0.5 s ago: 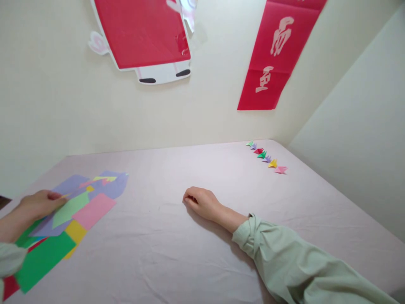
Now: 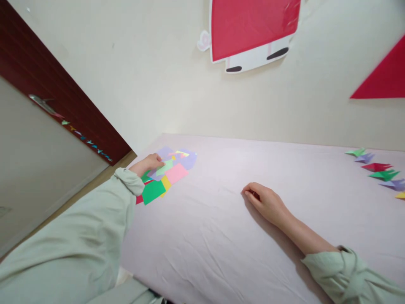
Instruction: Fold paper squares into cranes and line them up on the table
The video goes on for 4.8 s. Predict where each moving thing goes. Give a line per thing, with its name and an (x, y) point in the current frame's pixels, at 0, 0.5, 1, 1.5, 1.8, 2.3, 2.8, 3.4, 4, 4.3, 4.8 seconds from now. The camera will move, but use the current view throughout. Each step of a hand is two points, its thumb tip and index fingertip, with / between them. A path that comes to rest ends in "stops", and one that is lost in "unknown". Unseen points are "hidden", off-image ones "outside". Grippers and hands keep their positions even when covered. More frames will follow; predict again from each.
light green paper square: (165, 167) (194, 170) (236, 174) (242, 184) (240, 180) (242, 181) (245, 183) stops
right hand: (248, 193)/(244, 196) (249, 192)/(245, 195) (254, 191)/(251, 167) (256, 191)/(244, 186) (252, 188)/(246, 187) (250, 184)/(251, 192) (251, 182)/(256, 192) (252, 181)/(258, 188) (253, 179)/(259, 187) (253, 179)/(258, 187) (253, 179)/(256, 178)

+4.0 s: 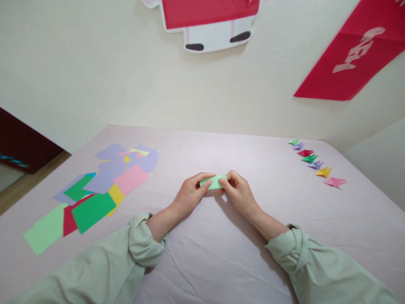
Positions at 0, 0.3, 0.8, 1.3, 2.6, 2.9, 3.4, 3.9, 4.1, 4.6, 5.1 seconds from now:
left hand: (212, 182)/(216, 177) (211, 182)/(216, 178) (209, 180)/(215, 177) (209, 180)/(213, 174) (213, 181)/(209, 191) stops
right hand: (219, 179)/(225, 186) (219, 179)/(225, 186) (219, 179)/(222, 176) (219, 179)/(223, 187) (221, 178)/(222, 182) (221, 178)/(221, 180) (221, 178)/(220, 178) (221, 178)/(220, 179) (220, 179)/(220, 180) (220, 179)/(220, 180) (218, 178)/(222, 185)

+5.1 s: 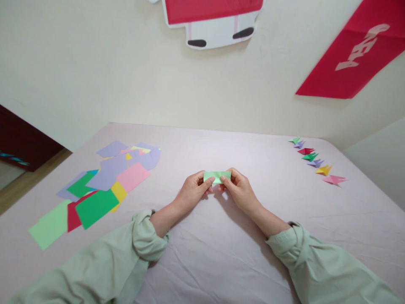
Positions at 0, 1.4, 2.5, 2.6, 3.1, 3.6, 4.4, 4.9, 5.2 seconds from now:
light green paper square: (217, 177) (217, 177) (212, 172) (213, 172) (212, 171) (215, 171) (207, 170) (213, 175) (216, 178)
left hand: (216, 177)/(212, 186) (217, 181)/(211, 185) (212, 178)/(207, 181) (213, 178)/(207, 182) (218, 180)/(214, 184) (209, 176)/(205, 176) (209, 171)/(208, 171) (213, 176)/(209, 183) (215, 179)/(214, 187)
right hand: (220, 176)/(224, 182) (220, 178)/(223, 180) (230, 173)/(232, 163) (227, 173)/(228, 169) (216, 177)/(219, 182) (217, 180)/(221, 184) (214, 183)/(214, 183) (218, 183)/(214, 185) (219, 179)/(223, 185)

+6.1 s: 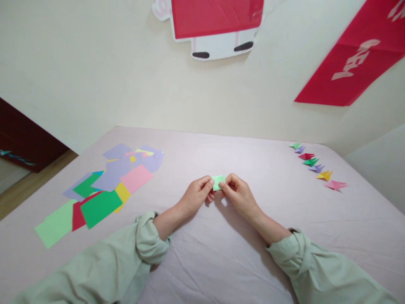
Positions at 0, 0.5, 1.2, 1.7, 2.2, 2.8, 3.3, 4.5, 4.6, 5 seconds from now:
light green paper square: (218, 182) (218, 183) (218, 186) (221, 179) (217, 184) (218, 187) (216, 193) (212, 185) (213, 186) (213, 191)
left hand: (216, 181)/(214, 192) (216, 181)/(214, 192) (217, 183)/(215, 188) (217, 183)/(214, 187) (218, 186)/(214, 188) (217, 187)/(213, 190) (217, 190)/(216, 191) (211, 180)/(207, 183) (212, 181)/(209, 183) (215, 189)/(216, 190)
right hand: (220, 183)/(225, 189) (220, 183)/(225, 189) (219, 184)/(225, 191) (220, 183)/(224, 185) (216, 187)/(223, 193) (222, 182)/(225, 193) (219, 189)/(219, 192) (228, 182)/(227, 183) (222, 184)/(221, 185) (219, 189)/(219, 193)

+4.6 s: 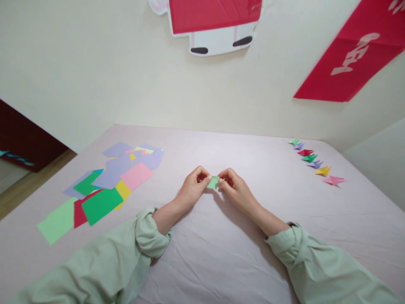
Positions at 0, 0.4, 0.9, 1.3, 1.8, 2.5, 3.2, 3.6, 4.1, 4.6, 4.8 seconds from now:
left hand: (212, 177)/(209, 180) (215, 185)/(216, 186) (209, 182)/(211, 183) (209, 177)/(212, 178) (214, 177)/(214, 175) (215, 180)/(217, 178) (217, 183)/(219, 179) (216, 184)/(220, 179) (217, 181)/(215, 189) stops
right hand: (222, 180)/(221, 181) (219, 185)/(219, 189) (222, 184)/(221, 187) (223, 180)/(223, 184) (225, 184)/(217, 180) (221, 180)/(224, 185) stops

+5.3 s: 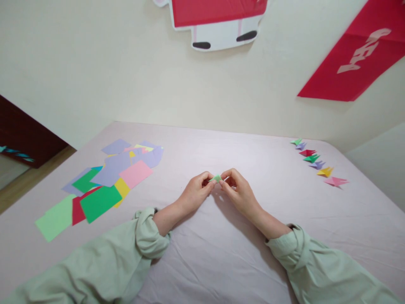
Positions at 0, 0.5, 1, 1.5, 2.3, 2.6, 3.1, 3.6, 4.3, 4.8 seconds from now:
right hand: (221, 181)/(222, 182) (222, 179)/(223, 184) (221, 179)/(224, 183) (220, 180)/(223, 182) (218, 182)/(220, 187) stops

